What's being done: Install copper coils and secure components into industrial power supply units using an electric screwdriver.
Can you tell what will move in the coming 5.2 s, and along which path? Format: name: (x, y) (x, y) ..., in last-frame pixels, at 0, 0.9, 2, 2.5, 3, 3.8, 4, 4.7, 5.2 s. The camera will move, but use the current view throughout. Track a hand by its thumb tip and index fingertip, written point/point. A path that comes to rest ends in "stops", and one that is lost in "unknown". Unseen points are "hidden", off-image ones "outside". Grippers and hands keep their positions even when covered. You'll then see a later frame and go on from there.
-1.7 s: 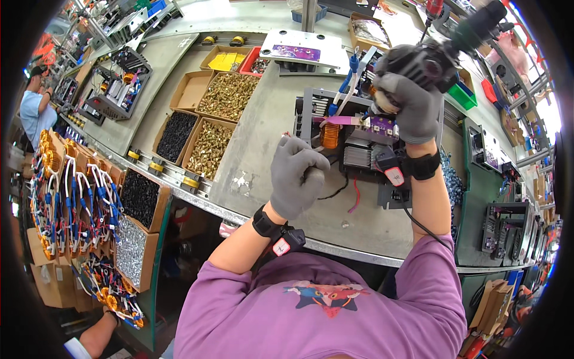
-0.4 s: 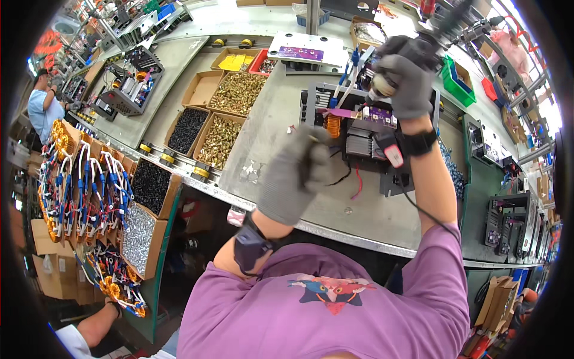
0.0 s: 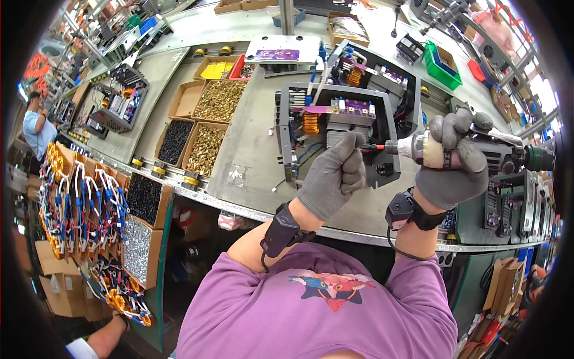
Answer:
black and silver power screwdriver: (462, 153) (458, 75) (402, 19) (401, 22) (410, 35) (442, 180) (427, 177) (462, 270) (438, 279)
assembled power supply unit with heat sinks: (336, 126) (336, 126) (336, 126) (336, 126) (354, 120) (304, 154) (303, 146) (288, 121) (254, 118)
assembled power supply unit with heat sinks: (377, 79) (377, 79) (377, 79) (377, 79) (377, 79) (377, 79) (377, 79) (377, 79) (349, 133)
grey conveyor pallet: (291, 175) (291, 175) (291, 175) (291, 175) (291, 175) (291, 175) (291, 175) (291, 175) (319, 166)
left hand: (346, 133)/(368, 136) (383, 90)/(387, 67) (364, 72)/(366, 54) (354, 34)/(351, 16) (319, 136)/(312, 103) (331, 235)/(331, 176) (298, 218)/(296, 201) (421, 241)/(428, 231) (392, 208)/(407, 197)
right hand: (467, 156)/(482, 112) (473, 74)/(467, 61) (386, 32)/(386, 28) (392, 38)/(391, 36) (402, 39)/(397, 33) (427, 191)/(426, 160) (419, 190)/(413, 169) (459, 269)/(471, 255) (439, 274)/(450, 275)

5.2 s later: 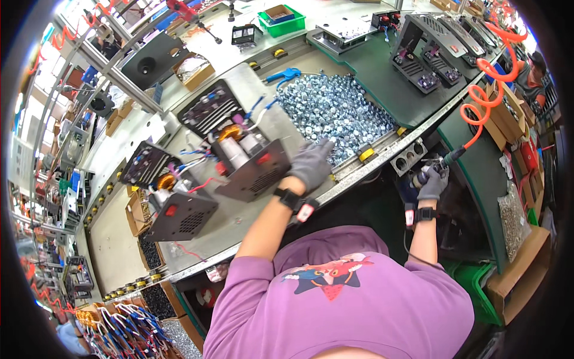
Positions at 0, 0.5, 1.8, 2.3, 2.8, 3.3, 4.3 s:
black and silver power screwdriver: (430, 172) (418, 178) hidden hidden (422, 164) hidden hidden
assembled power supply unit with heat sinks: (169, 196) (110, 236) hidden hidden hidden hidden hidden
assembled power supply unit with heat sinks: (235, 145) (134, 228) hidden hidden hidden hidden hidden
grey conveyor pallet: (215, 193) (141, 240) hidden hidden hidden hidden hidden
dark green conveyor pallet: (404, 76) (404, 76) (404, 76) (396, 73) (318, 121) (257, 165) (223, 202)
grey chassis with fan grille and red switch: (422, 52) (422, 52) (422, 52) (422, 52) (329, 81) (227, 140) (179, 171)
grey chassis with fan grille and red switch: (448, 52) (448, 52) (448, 52) (448, 52) (389, 64) (333, 92) (251, 113)
left hand: (325, 161)/(330, 142) (187, 235)/(181, 223) (166, 246)/(155, 250) (166, 246)/(155, 248) (215, 190)/(207, 179) (240, 184)/(237, 183) outside
right hand: (427, 167)/(438, 158) (413, 176)/(419, 166) (350, 92)/(342, 96) (376, 96)/(383, 84) (279, 175)/(278, 152) (364, 130)/(359, 121) (319, 121)/(312, 114)

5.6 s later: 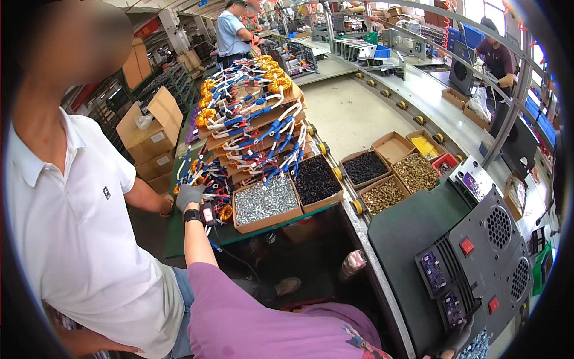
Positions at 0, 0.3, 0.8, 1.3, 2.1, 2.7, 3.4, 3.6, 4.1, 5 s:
copper coil with blue and white leads: hidden (184, 170) (142, 123) (369, 161) (372, 191) (382, 226) (385, 267) (403, 261) (448, 264) (445, 267)
copper coil with blue and white leads: hidden hidden hidden (366, 188) (414, 220) stops
left hand: (203, 187)/(188, 188) (193, 173)/(177, 169) (157, 116)/(132, 110) (364, 147)/(365, 151) (367, 172)/(377, 176) (380, 216)/(387, 215) (383, 259)/(393, 254) (404, 259)/(412, 253) (449, 261)/(448, 250) (445, 262)/(445, 259)
right hand: (465, 321)/(472, 313) (466, 320)/(471, 313) (466, 320)/(472, 313) (463, 318)/(470, 309) (454, 326)/(454, 317) (429, 231)/(431, 220) (427, 247)/(429, 244) (445, 262)/(450, 255) (472, 265)/(477, 258) (473, 264)/(478, 257)

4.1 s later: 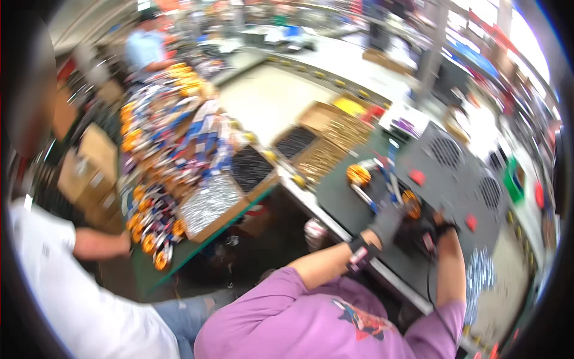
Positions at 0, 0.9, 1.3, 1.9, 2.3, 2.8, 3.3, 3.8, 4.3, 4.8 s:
copper coil with blue and white leads: (359, 175) (359, 175) (359, 175) (359, 175) (359, 175) (361, 174) (287, 177) (390, 256) (433, 242) (423, 239)
left hand: (409, 201)/(404, 192) (406, 203)/(405, 201) (405, 204)/(404, 201) (406, 203)/(405, 204) (401, 207)/(400, 198) (350, 189)/(365, 171) (282, 176)/(289, 160) (386, 252)/(396, 238) (437, 238)/(440, 238) (429, 235)/(431, 233)
right hand: (435, 199)/(438, 190) (436, 197)/(439, 190) (436, 197)/(439, 191) (437, 197)/(439, 191) (439, 201)/(441, 195) (435, 226)/(436, 219) (424, 249)/(422, 241) (440, 235)/(438, 227) (455, 230)/(457, 224) (455, 229)/(457, 223)

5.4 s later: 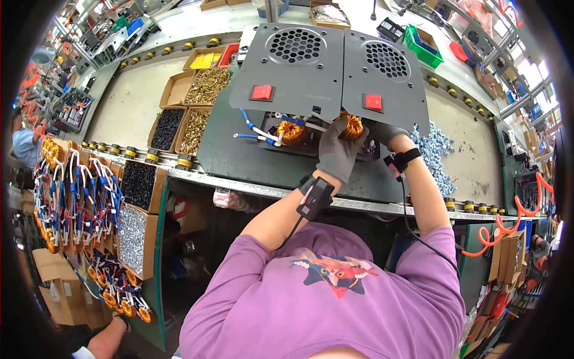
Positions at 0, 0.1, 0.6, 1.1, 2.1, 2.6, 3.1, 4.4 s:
copper coil with blue and white leads: (351, 127) (351, 129) (353, 130) (345, 134) (346, 140) (347, 138) (346, 138) (364, 155)
left hand: (342, 120)/(346, 113) (343, 122)/(346, 115) (348, 124)/(350, 115) (352, 133)/(353, 124) (343, 144)/(355, 137) (344, 144)/(356, 137) (343, 143)/(357, 137) (363, 162)/(365, 148)
right hand: (363, 122)/(363, 112) (376, 117)/(378, 104) (374, 114)/(377, 104) (352, 105)/(356, 100) (343, 96)/(346, 92) (341, 94)/(344, 91) (339, 93)/(342, 92) outside

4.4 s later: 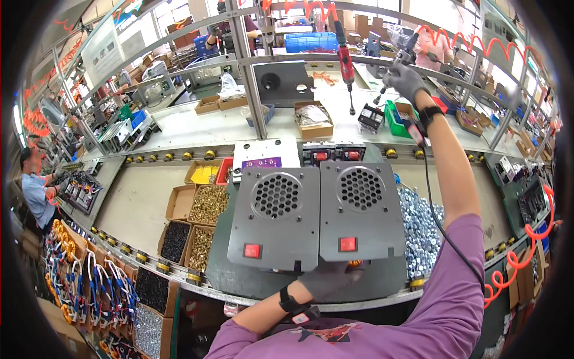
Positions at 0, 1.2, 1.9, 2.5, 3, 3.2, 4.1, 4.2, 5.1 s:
red power screwdriver: (345, 63) (431, 168) (408, 149) (450, 169) (403, 134) (360, 148) (348, 191) (349, 195) (345, 140)
grey chassis with fan grille and red switch: (361, 214) (361, 214) (361, 214) (383, 237) (394, 236) (396, 245) (409, 232) (408, 233) (377, 267)
copper coil with blue and white leads: (354, 264) (355, 252) (352, 254) (371, 277) (380, 277) (382, 280) (389, 278) (389, 277) (380, 286)
left hand: (355, 269)/(356, 255) (350, 258)/(354, 232) (350, 263)/(353, 239) (359, 236)/(359, 228) (375, 236)/(371, 233) (374, 237)/(369, 233) (372, 231)/(369, 231) (373, 230)/(370, 230) (299, 260)/(287, 233)
right hand: (385, 82)/(389, 76) (416, 157)/(418, 148) (393, 145)/(398, 138) (439, 156)/(436, 148) (397, 87)/(399, 90) (354, 111)/(355, 101) (348, 175)/(348, 158) (350, 175)/(351, 158) (338, 146)/(327, 125)

